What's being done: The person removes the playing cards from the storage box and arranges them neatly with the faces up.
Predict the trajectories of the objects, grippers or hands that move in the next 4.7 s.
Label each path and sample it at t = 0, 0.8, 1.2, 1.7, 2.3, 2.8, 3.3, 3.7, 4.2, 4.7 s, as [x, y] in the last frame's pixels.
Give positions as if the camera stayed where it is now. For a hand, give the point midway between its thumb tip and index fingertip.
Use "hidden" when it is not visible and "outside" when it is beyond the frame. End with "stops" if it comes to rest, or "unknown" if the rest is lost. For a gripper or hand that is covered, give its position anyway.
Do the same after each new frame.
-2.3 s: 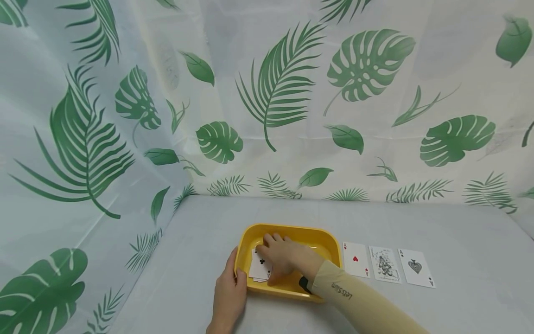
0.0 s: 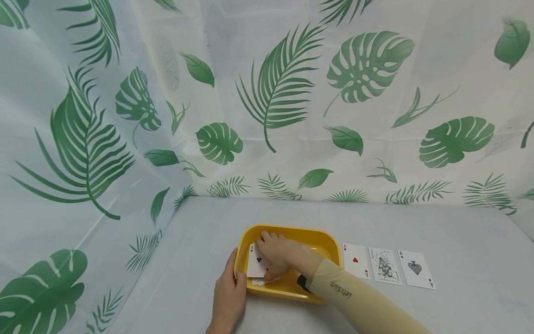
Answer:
ace of clubs playing card: [259, 260] [263, 252] [267, 247] [275, 244] [291, 241] [302, 242] [318, 242] [332, 245] [346, 254] [363, 268]
right hand: [268, 261] [273, 255] [278, 250] [286, 247] [302, 244] [314, 246] [330, 247] [343, 249] [358, 258] [373, 272]

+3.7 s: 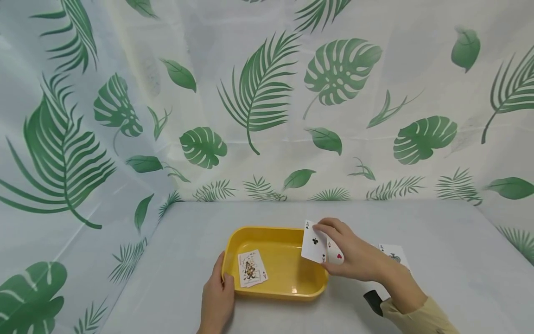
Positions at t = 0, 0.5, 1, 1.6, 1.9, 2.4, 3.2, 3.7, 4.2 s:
ace of clubs playing card: [315, 241] [330, 249] [348, 261] [347, 285] [346, 290] [344, 291] [338, 286] stops
right hand: [326, 245] [340, 252] [355, 265] [355, 291] [354, 299] [353, 301] [354, 268] [347, 254] [334, 244]

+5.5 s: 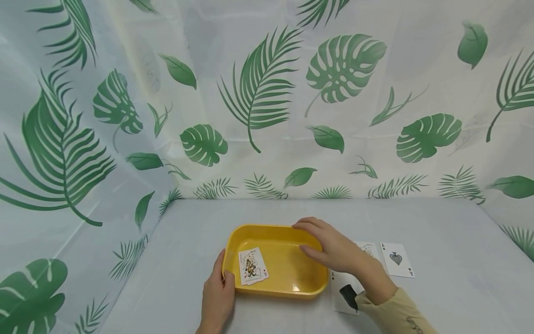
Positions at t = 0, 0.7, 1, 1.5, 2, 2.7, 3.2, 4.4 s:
right hand: [305, 237] [296, 238] [292, 238] [286, 238] [282, 237] [276, 238] [271, 238] [264, 239]

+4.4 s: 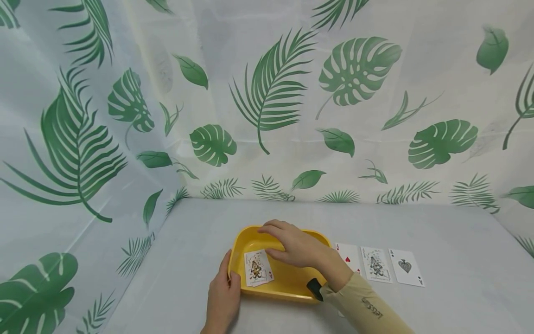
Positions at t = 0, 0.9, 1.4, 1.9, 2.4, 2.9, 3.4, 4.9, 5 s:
right hand: [271, 241] [265, 242] [262, 244] [259, 251] [255, 258] [257, 268] [259, 270] [266, 273] [267, 273]

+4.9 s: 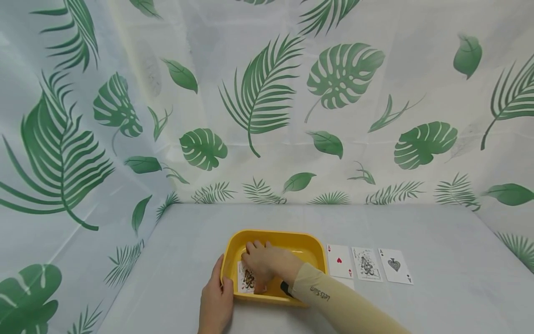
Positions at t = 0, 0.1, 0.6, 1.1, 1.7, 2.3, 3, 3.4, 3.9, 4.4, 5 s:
colored joker playing card: [249, 276] [250, 276] [249, 271] [250, 263] [252, 260] [257, 255] [267, 250] [275, 247] [287, 246] [303, 244] [315, 244]
right hand: [259, 276] [259, 276] [258, 269] [258, 267] [261, 263] [270, 257] [279, 253] [287, 250] [300, 249] [316, 247] [328, 247]

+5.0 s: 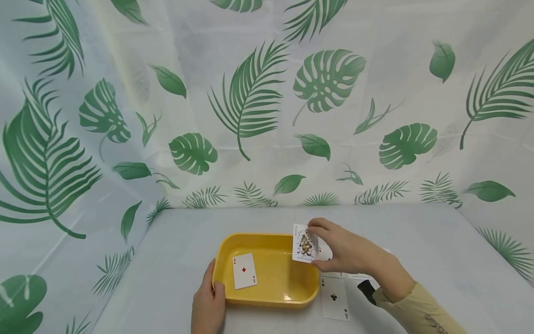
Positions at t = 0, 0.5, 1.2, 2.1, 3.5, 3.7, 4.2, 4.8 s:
colored joker playing card: [305, 244] [320, 248] [340, 265] [361, 299] [368, 302] stops
right hand: [318, 247] [333, 252] [351, 269] [367, 305] [374, 309] [372, 302] [358, 273] [346, 256]

